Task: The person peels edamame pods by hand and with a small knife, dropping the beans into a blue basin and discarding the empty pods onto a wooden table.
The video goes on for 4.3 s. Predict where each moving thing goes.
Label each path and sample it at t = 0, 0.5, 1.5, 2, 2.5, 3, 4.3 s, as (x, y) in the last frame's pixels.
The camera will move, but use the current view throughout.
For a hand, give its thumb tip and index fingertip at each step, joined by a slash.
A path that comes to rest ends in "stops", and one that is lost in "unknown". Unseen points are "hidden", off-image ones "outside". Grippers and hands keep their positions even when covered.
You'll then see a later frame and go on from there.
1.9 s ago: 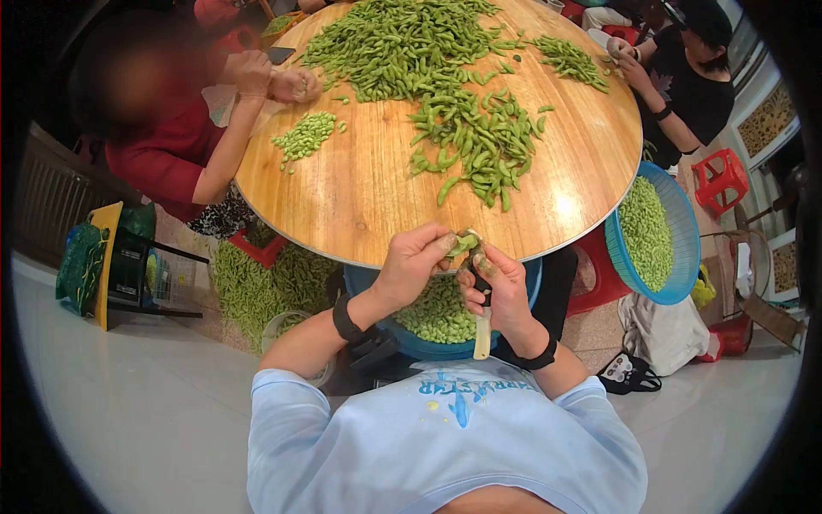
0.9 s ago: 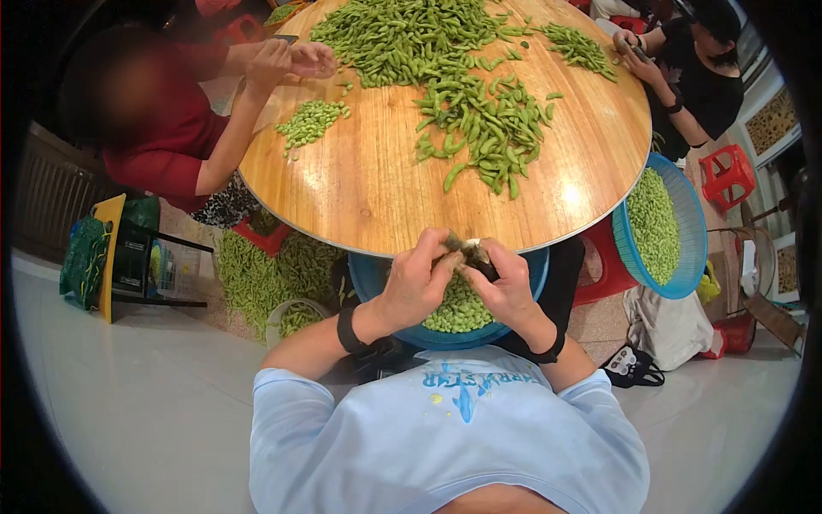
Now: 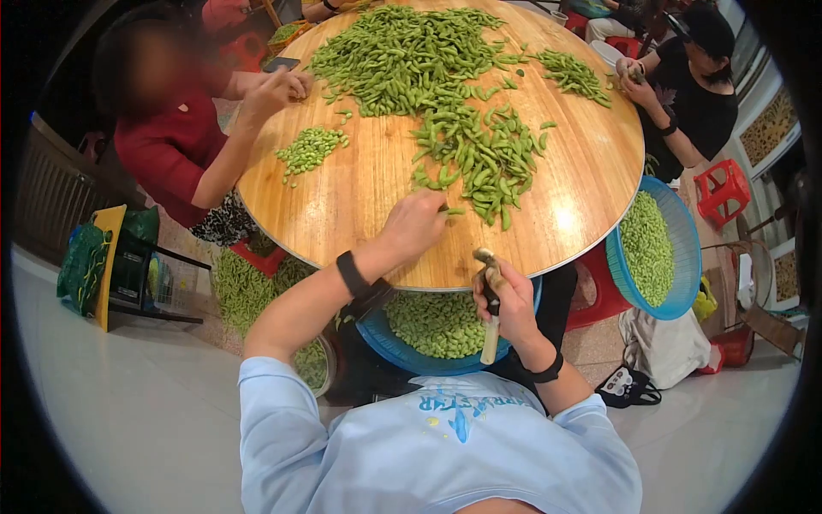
small knife with cream handle: (491, 317) (482, 323) (481, 337) (492, 284) (478, 294) (467, 320) (469, 318)
long curved edamame pod: (451, 211) (464, 255) (465, 262) (470, 267) (461, 294) hidden hidden
green edamame pod: (448, 180) (448, 180) (448, 180) (448, 180) (448, 180) (448, 180) (462, 258)
left hand: (446, 210)/(440, 199) (449, 261)/(457, 259) (454, 277)/(454, 263) (452, 288)/(463, 272) (446, 307)/(449, 300) (393, 291)/(390, 285) (461, 275)/(460, 250)
right hand: (489, 273)/(473, 259) (480, 275)/(461, 252) (477, 277)/(463, 266) (470, 281)/(484, 246) (471, 293)/(471, 273) (457, 319)/(457, 303) (456, 276)/(455, 265)

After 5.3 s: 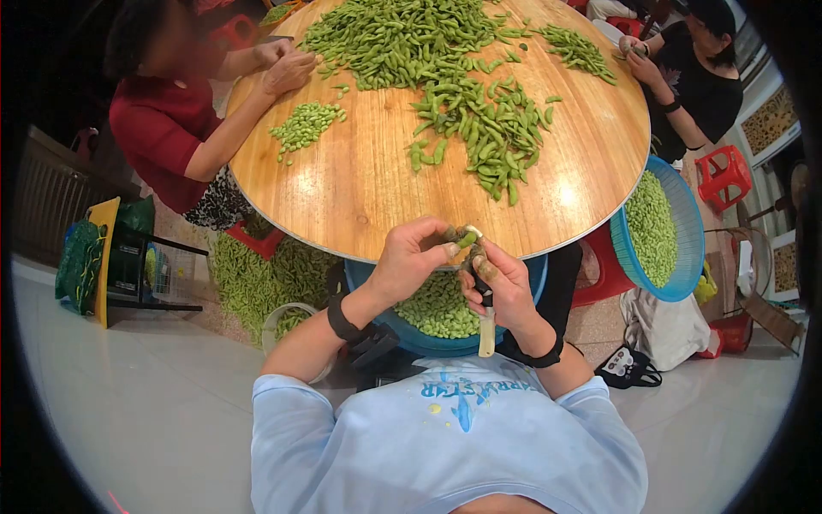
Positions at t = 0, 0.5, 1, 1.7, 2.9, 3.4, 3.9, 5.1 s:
small knife with cream handle: (487, 310) (494, 319) (486, 320) (490, 264) (471, 288) (494, 338) (497, 295) (500, 313)
green edamame pod: (465, 240) (466, 252) (461, 244) (467, 248) (443, 276) hidden hidden hidden
green edamame pod: (439, 152) (439, 152) (439, 152) (439, 152) (439, 152) (443, 148) (463, 171) (479, 235)
left hand: (454, 249)/(457, 242) (450, 248)/(459, 247) (449, 258)/(452, 243) (452, 263)/(459, 253) (439, 283)/(441, 268) (441, 162)/(431, 156) (448, 178)/(450, 175) (463, 239)/(471, 243)
right hand: (482, 261)/(464, 235) (485, 262)/(465, 252) (479, 252)/(462, 246) (471, 257)/(481, 229) (455, 292)/(456, 272) (475, 287)/(463, 293) (502, 242)/(486, 222) (496, 246)/(479, 234)

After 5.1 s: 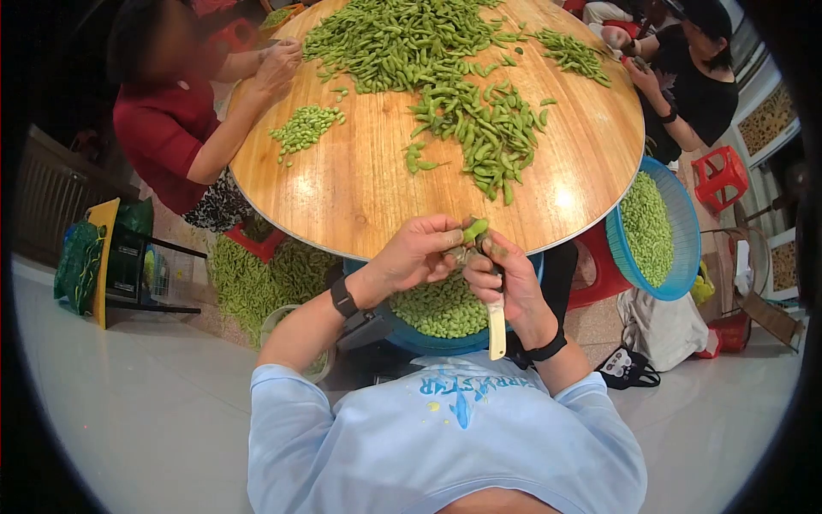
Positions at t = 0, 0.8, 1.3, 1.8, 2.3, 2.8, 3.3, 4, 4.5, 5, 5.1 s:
small knife with cream handle: (496, 308) (489, 255) (480, 263) (485, 274) (477, 291) (475, 299) (485, 312) (478, 312) (469, 310) stops
green edamame pod: (474, 231) (466, 236) (454, 275) hidden hidden hidden hidden hidden hidden hidden hidden
green edamame pod: (411, 162) (411, 162) (411, 162) (413, 164) (442, 196) (452, 221) (455, 248) (449, 243) (446, 241) stops
left hand: (459, 236)/(467, 241) (452, 249)/(460, 237) (442, 286)/(444, 280) (415, 170)/(406, 168) (426, 200)/(430, 196) (434, 225)/(441, 219) (435, 242)/(445, 244) (435, 245)/(445, 248) (441, 243)/(446, 238) (434, 246)/(440, 246) (433, 244)/(439, 244)
right hand: (491, 243)/(474, 231) (471, 247)/(480, 220) (472, 263)/(473, 242) (468, 277)/(467, 263) (473, 233)/(455, 222) (470, 243)/(451, 223) (472, 260)/(452, 248) (469, 252)/(449, 240) (460, 255)/(443, 246) (459, 260)/(442, 238) (457, 259)/(440, 237)

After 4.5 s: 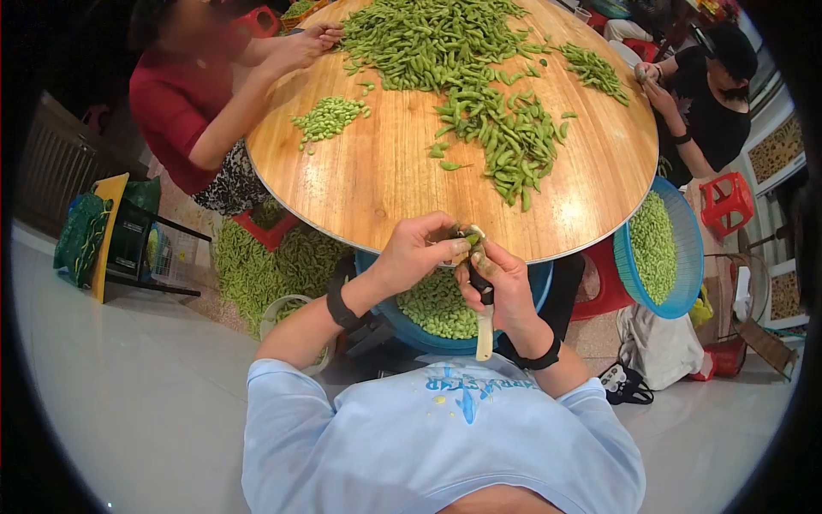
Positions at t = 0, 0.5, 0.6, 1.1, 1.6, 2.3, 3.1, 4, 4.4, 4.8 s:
small knife with cream handle: (485, 310) (486, 306) (486, 304) (493, 283) (501, 292) (490, 307) (490, 314) (493, 285) (495, 295) (503, 305)
green edamame pod: (470, 239) (467, 242) (466, 243) (467, 245) (473, 258) (465, 255) (467, 249) (467, 263) hidden hidden
left hand: (464, 242)/(468, 237) (456, 244)/(461, 245) (455, 242)/(460, 243) (457, 241)/(460, 247) (463, 252)/(465, 250) (461, 256)/(469, 241) (461, 253)/(460, 255) (463, 258)/(465, 257) (378, 285)/(373, 277) (455, 173)/(452, 164)
right hand: (481, 254)/(464, 245) (479, 260)/(464, 237) (477, 258)/(461, 236) (473, 256)/(476, 237) (480, 266)/(481, 255) (481, 260)/(477, 253) (479, 270)/(464, 245) (477, 273)/(476, 255) (475, 297)/(474, 285) (495, 269)/(481, 260)

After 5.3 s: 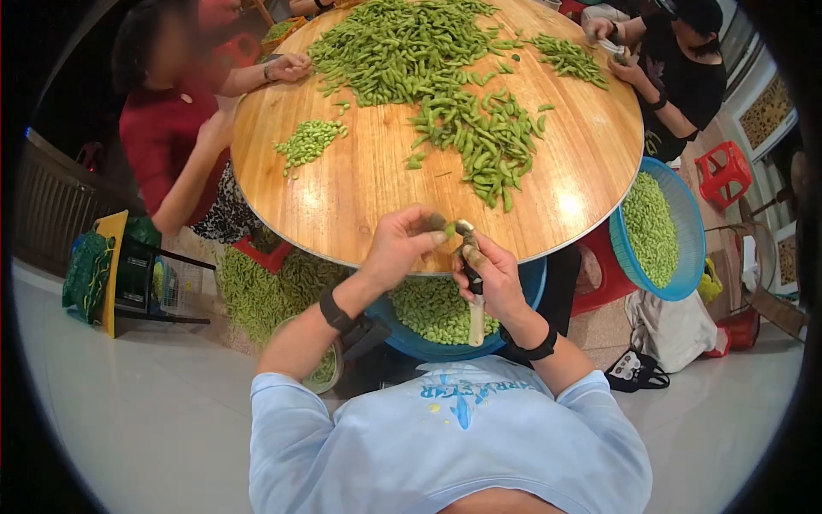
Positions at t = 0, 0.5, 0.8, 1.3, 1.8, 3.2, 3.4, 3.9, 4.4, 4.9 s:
small knife with cream handle: (477, 301) (473, 302) (473, 274) (485, 287) (481, 297) (505, 293) (496, 297) (488, 297) (508, 296) (514, 287)
short edamame pod with stem: (450, 230) (448, 244) (455, 256) (404, 287) (459, 267) hidden hidden hidden hidden hidden
green edamame pod: hidden hidden hidden hidden hidden (492, 220) (484, 232) (471, 243) hidden hidden
left hand: (442, 236)/(444, 225) (441, 247)/(432, 229) (447, 251)/(442, 232) (402, 286)/(403, 280) (454, 270)/(451, 255) (485, 227)/(485, 224) (476, 237)/(477, 238) (465, 244)/(465, 243) (416, 284)/(411, 278) (481, 203)/(494, 193)
right hand: (472, 248)/(458, 230) (461, 263)/(449, 234) (468, 265)/(459, 240) (469, 291)/(466, 282) (464, 274)/(460, 261) (509, 244)/(499, 221) (491, 251)/(482, 224) (481, 261)/(474, 232) (508, 263)/(497, 246) (519, 242)/(504, 233)

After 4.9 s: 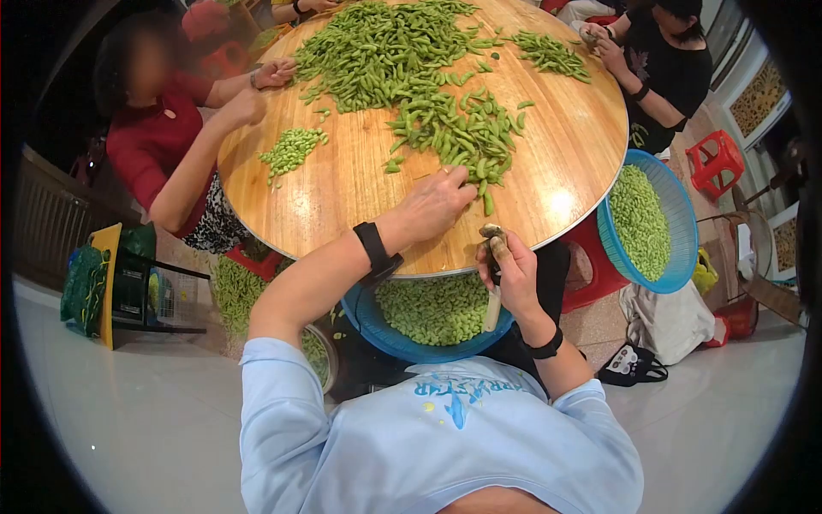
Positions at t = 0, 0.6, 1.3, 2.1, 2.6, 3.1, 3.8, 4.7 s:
small knife with cream handle: (495, 287) (480, 298) (473, 308) (472, 294) (476, 271) (477, 285) (484, 293) (470, 281)
green edamame pod: (470, 193) (463, 234) (449, 243) (453, 252) (453, 260) hidden hidden hidden
small edamame pod: (392, 168) (392, 168) (392, 168) (392, 168) (392, 168) (392, 168) hidden (456, 217)
left hand: (459, 204)/(471, 193) (457, 235)/(460, 238) (442, 249)/(443, 235) (443, 257)/(447, 252) (441, 267)/(446, 256) (361, 320)/(365, 318) (393, 157)/(395, 154) (450, 219)/(452, 212)
right hand: (497, 241)/(483, 233) (474, 251)/(463, 224) (463, 252)/(451, 247) (463, 254)/(458, 244) (458, 268)/(461, 246) (458, 290)/(455, 282) (473, 260)/(466, 249) (463, 235)/(457, 207)

